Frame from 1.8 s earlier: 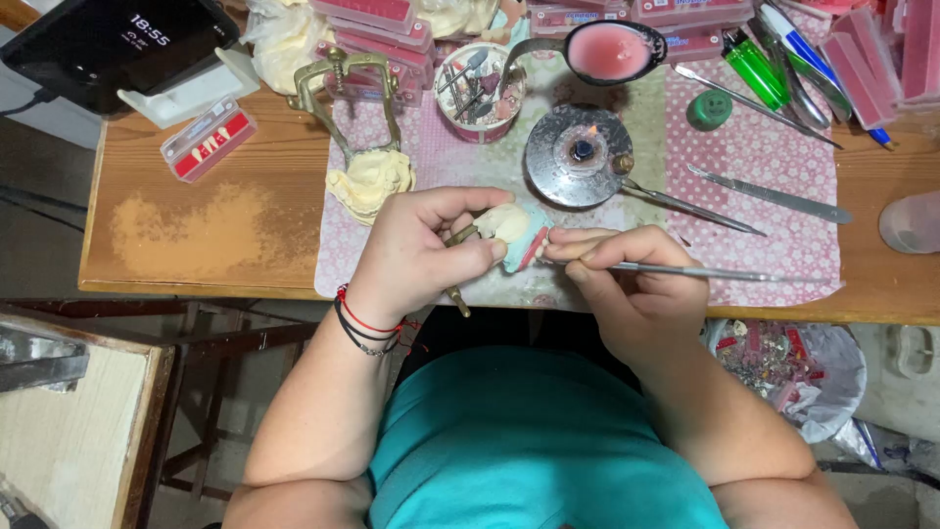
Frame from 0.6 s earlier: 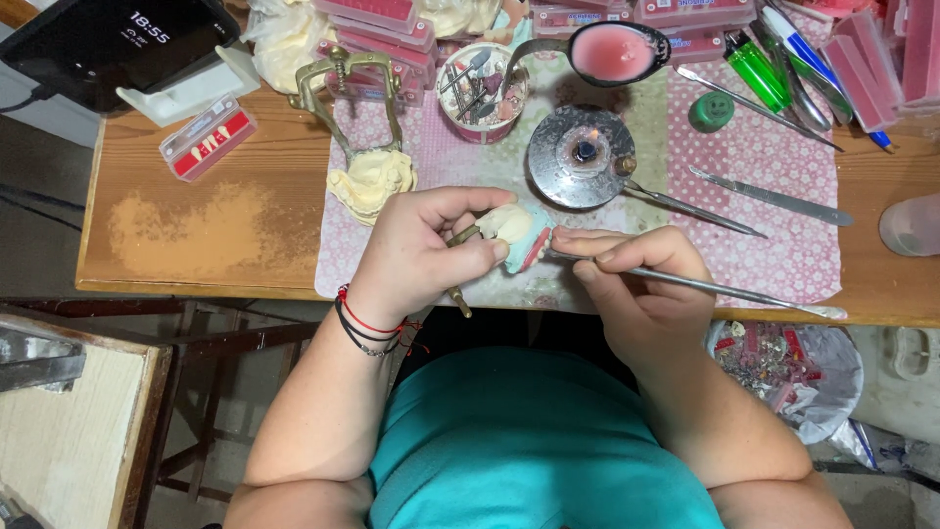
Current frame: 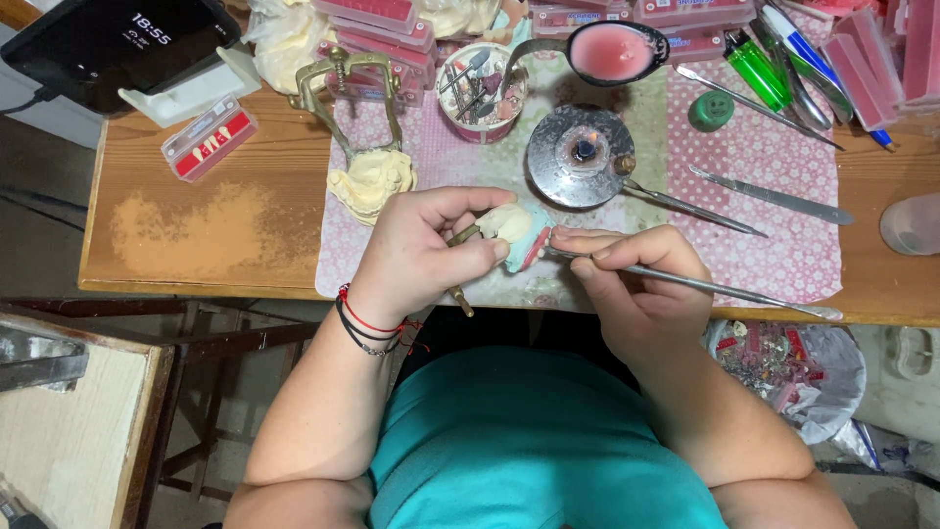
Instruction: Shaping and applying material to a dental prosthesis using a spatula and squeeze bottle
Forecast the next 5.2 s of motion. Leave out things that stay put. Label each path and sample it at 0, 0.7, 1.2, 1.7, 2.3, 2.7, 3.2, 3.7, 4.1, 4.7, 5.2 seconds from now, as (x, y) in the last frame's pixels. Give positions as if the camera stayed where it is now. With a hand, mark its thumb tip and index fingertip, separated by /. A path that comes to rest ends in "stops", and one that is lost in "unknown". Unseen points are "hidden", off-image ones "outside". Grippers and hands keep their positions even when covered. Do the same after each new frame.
long double-ended metal spatula: (695, 284) (706, 271) (694, 290) (684, 299) (670, 307) (677, 317) (677, 310) (694, 286) (699, 282) (704, 259) (709, 256)
right hand: (572, 263)/(597, 264) (584, 257)/(610, 258) (563, 268)/(595, 273) (560, 270)/(587, 271) (553, 276)/(579, 281) (557, 272)/(585, 287) (560, 265)/(585, 281) (574, 257)/(601, 264) (568, 260)/(595, 268) (583, 251)/(612, 253) (582, 251)/(616, 255)

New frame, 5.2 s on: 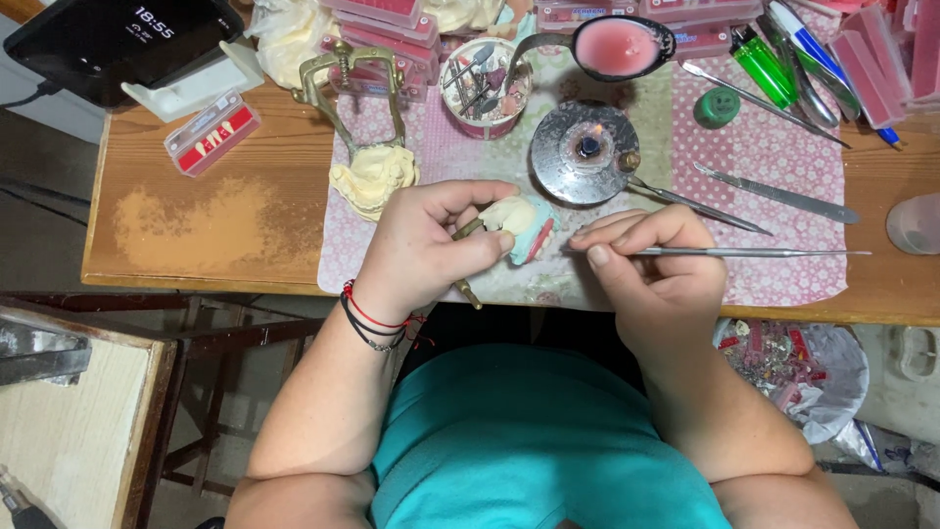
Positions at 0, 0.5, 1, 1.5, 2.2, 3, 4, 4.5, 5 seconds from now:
denture model on brass articulator arm: (517, 228) (498, 204) (452, 180) (450, 172) (460, 202) (533, 213) (559, 198) (555, 201) (544, 197)
long double-ended metal spatula: (717, 253) (648, 266) (795, 261) outside (767, 180) stops
translucent squeeze bottle with metal nozzle: (915, 223) (915, 223) (915, 223) (915, 223) (915, 223) outside (669, 352) (678, 363) (650, 360)
left hand: (504, 239)/(511, 197) (479, 217)/(484, 170) (420, 200)/(447, 153) (413, 198)/(440, 135) (468, 252)/(445, 146) (528, 256)/(502, 152) (551, 237)/(509, 152) (546, 240)/(504, 155) (542, 240)/(496, 149)
right hand: (588, 247)/(622, 252) (546, 258)/(564, 265) (655, 238)/(694, 242) outside (839, 144)/(852, 134) outside (576, 340)/(662, 234) (580, 350)/(679, 242) (569, 364)/(667, 253)

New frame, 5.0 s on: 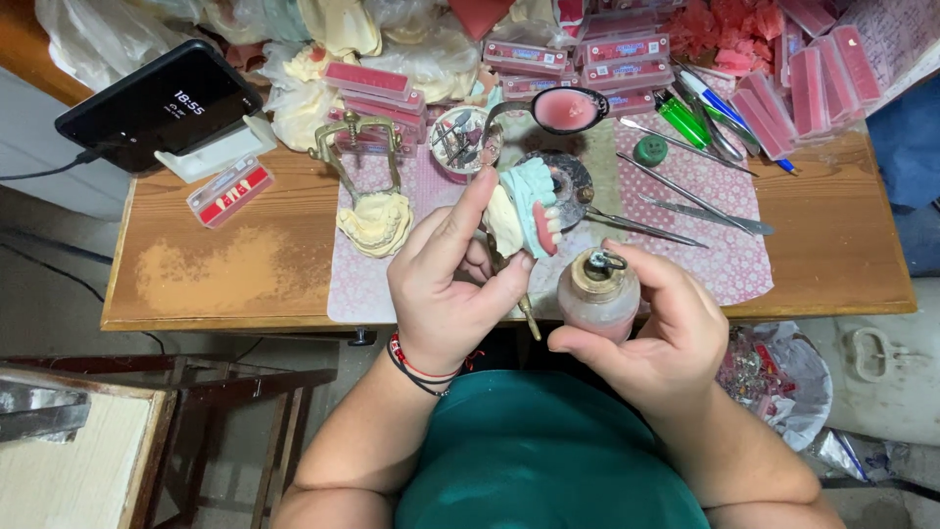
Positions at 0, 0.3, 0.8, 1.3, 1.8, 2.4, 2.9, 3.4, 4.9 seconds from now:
denture model on brass articulator arm: (521, 213) (519, 210) (510, 213) (503, 219) (508, 224) (514, 231) (507, 227) (515, 239) (525, 249)
translucent squeeze bottle with metal nozzle: (599, 294) (599, 296) (591, 299) (603, 290) (616, 289) (552, 302) (596, 296) (847, 216) (861, 219)
left hand: (522, 249)/(484, 179) (519, 248)/(481, 175) (517, 250)/(474, 171) (511, 251)/(480, 172) (513, 259)/(505, 197) (530, 256)/(495, 175) (521, 251)/(499, 183) (526, 271)/(506, 200) (533, 284)/(530, 228)
right hand: (552, 345)/(617, 251) (555, 343)/(619, 250) (550, 350)/(608, 253) (567, 343)/(622, 242) (590, 340)/(640, 251) (520, 361)/(571, 254) (572, 351)/(624, 258) (826, 215)/(876, 203) (854, 222)/(900, 201)

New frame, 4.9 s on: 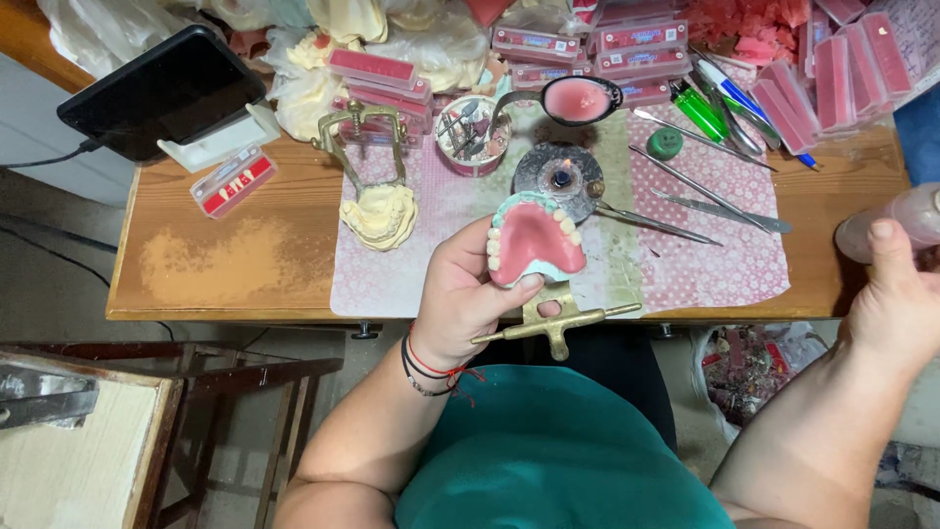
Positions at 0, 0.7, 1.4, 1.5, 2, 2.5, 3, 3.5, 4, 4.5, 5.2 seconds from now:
denture model on brass articulator arm: (535, 248) (515, 248) (506, 254) (503, 260) (477, 284) (506, 304) (484, 263) stops
long double-ended metal spatula: (699, 188) (699, 188) (712, 180) (737, 188) (640, 242) (623, 172) (644, 233) (628, 222) (625, 228) (622, 243) (615, 256)
translucent squeeze bottle with metal nozzle: (896, 223) (798, 213) stops
left hand: (543, 285)/(540, 226) (529, 275)/(514, 212) (546, 296)/(517, 232) (531, 303)/(519, 238) (515, 304)/(476, 244) (506, 310)/(519, 269) (478, 275)/(489, 240) (477, 279)/(490, 237) (462, 285)/(489, 241) (467, 276)/(487, 231) (469, 274)/(485, 232)
right hand: (880, 222)/(931, 200) (927, 240)/(907, 267) (739, 198)/(731, 166) (763, 208)/(748, 177) (590, 281)/(585, 284) (576, 216)/(569, 210) (570, 255)/(596, 243) (557, 245)/(577, 236) (553, 254)/(576, 246) (548, 258)/(573, 255) (543, 263)/(563, 263)

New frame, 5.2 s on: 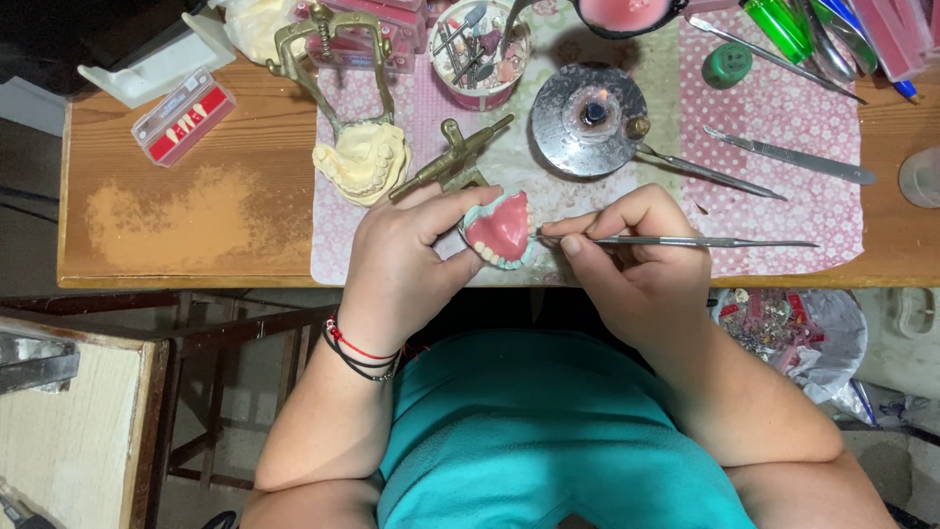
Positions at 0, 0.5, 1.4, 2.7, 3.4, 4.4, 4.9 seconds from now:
denture model on brass articulator arm: (496, 228) (496, 228) (496, 228) (497, 229) (493, 225) (482, 192) (497, 217)
long double-ended metal spatula: (677, 241) (674, 241) (667, 245) (673, 232) (892, 51) outside (767, 200)
left hand: (476, 244)/(497, 193) (476, 243)/(496, 190) (474, 244)/(494, 192) (477, 244)/(494, 191) (472, 253)/(489, 193) (523, 231)/(478, 148) (502, 235)/(501, 171)
right hand: (571, 236)/(597, 236) (567, 237)/(590, 239) (563, 242)/(589, 246) (568, 237)/(599, 237) (777, 34)/(852, 29) outside (657, 182)/(706, 182)

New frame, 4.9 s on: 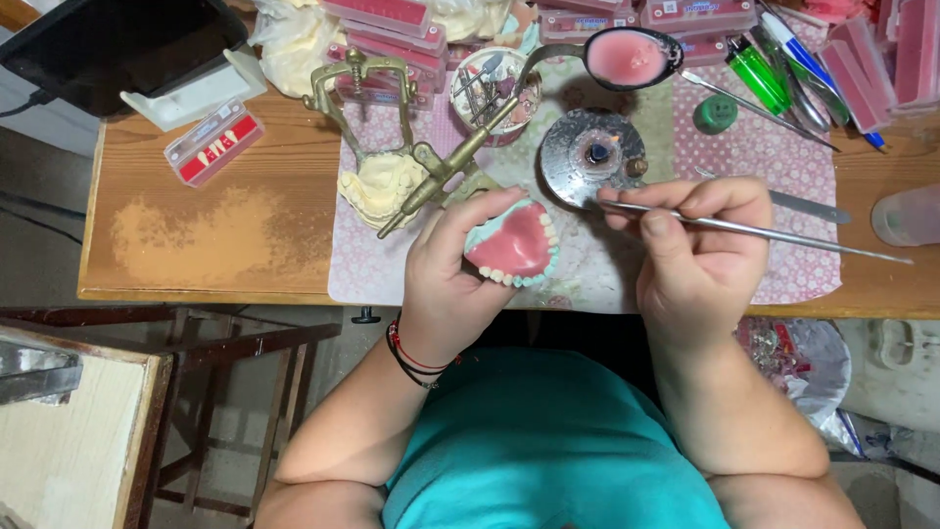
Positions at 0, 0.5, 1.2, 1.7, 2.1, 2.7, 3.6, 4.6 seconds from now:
long double-ended metal spatula: (752, 231) (746, 254) (748, 268) (745, 272) (747, 273) (748, 274) (831, 158) (740, 154)
pointed metal wax knife: (676, 201) (676, 201) (676, 201) (676, 201) (676, 201) (676, 201) (676, 201) (737, 186)
left hand: (512, 256)/(514, 198) (520, 262)/(514, 199) (534, 268)/(525, 214) (527, 267)/(524, 212) (525, 269)/(524, 210) (525, 273)/(527, 213) (543, 270)/(525, 214) (535, 257)/(512, 217)
right hand: (655, 212)/(698, 214) (644, 234)/(689, 233) (645, 254)/(685, 243) (644, 256)/(684, 245) (646, 256)/(686, 245) (646, 256)/(687, 245) (810, 181)/(828, 144) (742, 215)/(711, 194)

